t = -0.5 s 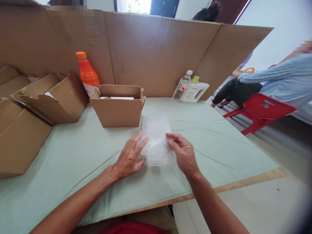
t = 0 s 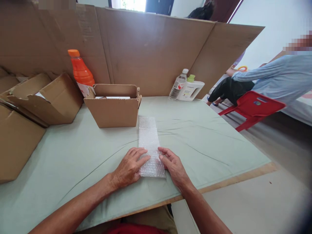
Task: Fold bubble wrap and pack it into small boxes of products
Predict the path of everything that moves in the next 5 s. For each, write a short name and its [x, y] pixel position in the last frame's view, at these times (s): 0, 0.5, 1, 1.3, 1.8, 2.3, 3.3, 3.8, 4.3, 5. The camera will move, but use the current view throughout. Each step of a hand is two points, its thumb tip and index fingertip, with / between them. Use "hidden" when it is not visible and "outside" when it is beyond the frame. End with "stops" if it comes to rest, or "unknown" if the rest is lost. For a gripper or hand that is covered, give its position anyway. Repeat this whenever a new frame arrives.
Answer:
bubble wrap sheet: [152, 162] [152, 152] [151, 147] [151, 140] [147, 147] [147, 166] [139, 170] [158, 151] [166, 118] [142, 127]
bubble wrap sheet: [150, 147] [151, 140] [151, 139] [152, 137] [147, 145] [146, 163] [139, 171] [158, 151] [165, 118] [142, 127]
open cardboard box with white product carton: [114, 107] [114, 107] [114, 107] [114, 107] [114, 107] [114, 107] [114, 107] [118, 105] [104, 131] [92, 134]
left hand: [137, 165]/[150, 158] [144, 143]/[145, 131] [146, 141]/[147, 128] [145, 163]/[153, 147] [142, 154]/[144, 140] [138, 169]/[143, 156] [134, 171]/[125, 151] [101, 106]/[108, 93] [89, 153]/[98, 137] [88, 150]/[98, 135]
right hand: [159, 155]/[157, 149] [167, 160]/[161, 156] [160, 156]/[154, 151] [159, 153]/[152, 153] [158, 163]/[151, 157] [156, 171]/[150, 164] [144, 174]/[139, 164] [160, 150]/[158, 148] [164, 117]/[162, 106] [136, 124]/[138, 125]

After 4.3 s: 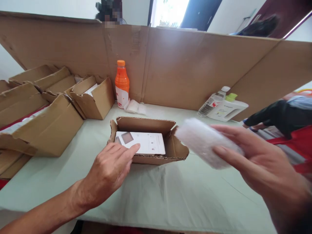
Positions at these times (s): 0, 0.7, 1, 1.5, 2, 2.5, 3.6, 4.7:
bubble wrap sheet: [207, 142] [175, 141] [170, 145] [90, 103] stops
bubble wrap sheet: [207, 142] [175, 141] [170, 145] [90, 103] stops
open cardboard box with white product carton: [145, 142] [140, 143] [142, 145] [144, 142] [140, 137] [72, 123] [70, 121] [70, 121]
left hand: [127, 157]/[141, 146] [127, 154]/[141, 144] [130, 153]/[142, 142] [113, 162]/[106, 144] [123, 187]/[115, 160] [81, 162]/[67, 150] [92, 192]/[93, 173] [94, 193]/[94, 173]
right hand: [212, 143]/[206, 130] [169, 139]/[171, 141] [168, 142]/[169, 148] [172, 163]/[173, 150] [157, 142]/[157, 135] [100, 142]/[97, 128] [148, 195]/[145, 178] [149, 196]/[145, 179]

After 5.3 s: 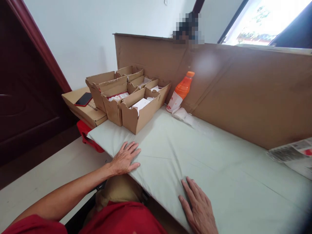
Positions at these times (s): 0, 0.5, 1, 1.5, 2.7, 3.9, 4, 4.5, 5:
left hand: [138, 164]/[141, 151] [138, 164]/[141, 151] [160, 147]/[162, 144] [158, 135]/[158, 124] [157, 140]/[161, 131] [157, 139]/[163, 136] stops

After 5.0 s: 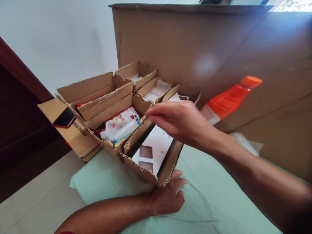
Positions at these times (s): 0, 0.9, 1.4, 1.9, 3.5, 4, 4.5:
folded bubble wrap piece: [119, 132] [254, 129] [228, 143] stops
flat bubble wrap piece: [157, 92] [157, 92] [157, 92] [149, 97] hidden hidden hidden
crumpled bubble wrap piece: [136, 78] [136, 78] [136, 78] [136, 78] [138, 78] [135, 80] [137, 68]
right hand: [150, 116]/[146, 118] [277, 139]/[275, 149] [235, 119]/[229, 117] [151, 99]/[149, 98] [147, 72]/[145, 69] [137, 88]/[135, 84] [143, 69]/[142, 67]

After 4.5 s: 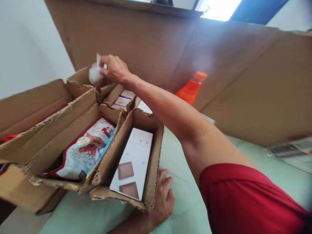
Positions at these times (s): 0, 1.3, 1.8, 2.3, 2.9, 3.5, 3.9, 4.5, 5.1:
open cardboard box with white product carton: [131, 161] [131, 161] [131, 161] [131, 161] [131, 161] [131, 161] [139, 163] [164, 193] [202, 179]
crumpled bubble wrap piece: [97, 72] [193, 119] stops
long bubble wrap strip: hidden hidden hidden [41, 109] [249, 121] [216, 138] stops
right hand: [103, 73]/[102, 71] [54, 113]/[54, 115] [68, 118]/[63, 125] [44, 97]/[42, 103] [255, 125]/[251, 118] [219, 148]/[213, 138] [228, 171]/[221, 160] outside/[221, 221] outside/[243, 212]

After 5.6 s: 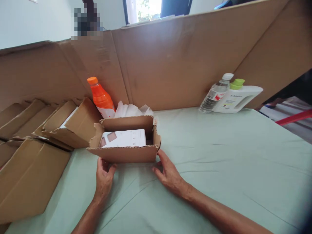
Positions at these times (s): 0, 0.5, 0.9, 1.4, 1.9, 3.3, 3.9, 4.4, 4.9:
open cardboard box with white product carton: [127, 140] [120, 141] [124, 142] [128, 141] [127, 141] [122, 141] stops
long bubble wrap strip: [150, 117] [154, 117] [157, 117] [176, 131] [200, 153] [210, 161] outside outside outside
left hand: [115, 162]/[109, 154] [114, 163]/[106, 155] [115, 162]/[107, 155] [115, 162]/[108, 154] [109, 163]/[100, 153] [111, 209]/[104, 188] outside/[129, 203] outside outside
right hand: [155, 169]/[153, 148] [156, 169]/[150, 151] [158, 118]/[155, 114] [177, 121]/[179, 124] [153, 166]/[153, 150] [223, 156]/[223, 152] [239, 222]/[215, 192] [223, 222]/[216, 199] [182, 164]/[180, 155]

